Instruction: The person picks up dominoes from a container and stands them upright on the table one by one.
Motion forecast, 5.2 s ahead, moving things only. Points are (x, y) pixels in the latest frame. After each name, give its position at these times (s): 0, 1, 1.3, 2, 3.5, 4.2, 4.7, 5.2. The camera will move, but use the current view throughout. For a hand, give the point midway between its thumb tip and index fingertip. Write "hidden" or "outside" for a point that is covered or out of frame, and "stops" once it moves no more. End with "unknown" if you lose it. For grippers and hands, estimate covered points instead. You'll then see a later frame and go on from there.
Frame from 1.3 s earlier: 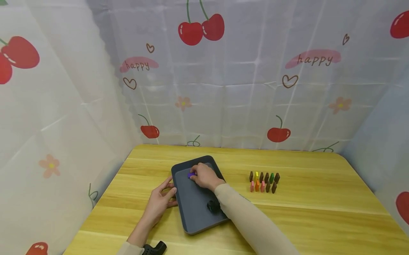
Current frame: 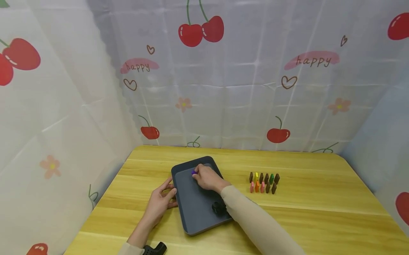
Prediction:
purple domino: (194, 173) (200, 173) (207, 176) (224, 182) (274, 189) (280, 187) stops
right hand: (196, 174) (202, 176) (208, 179) (226, 185) (274, 190) (281, 187) stops

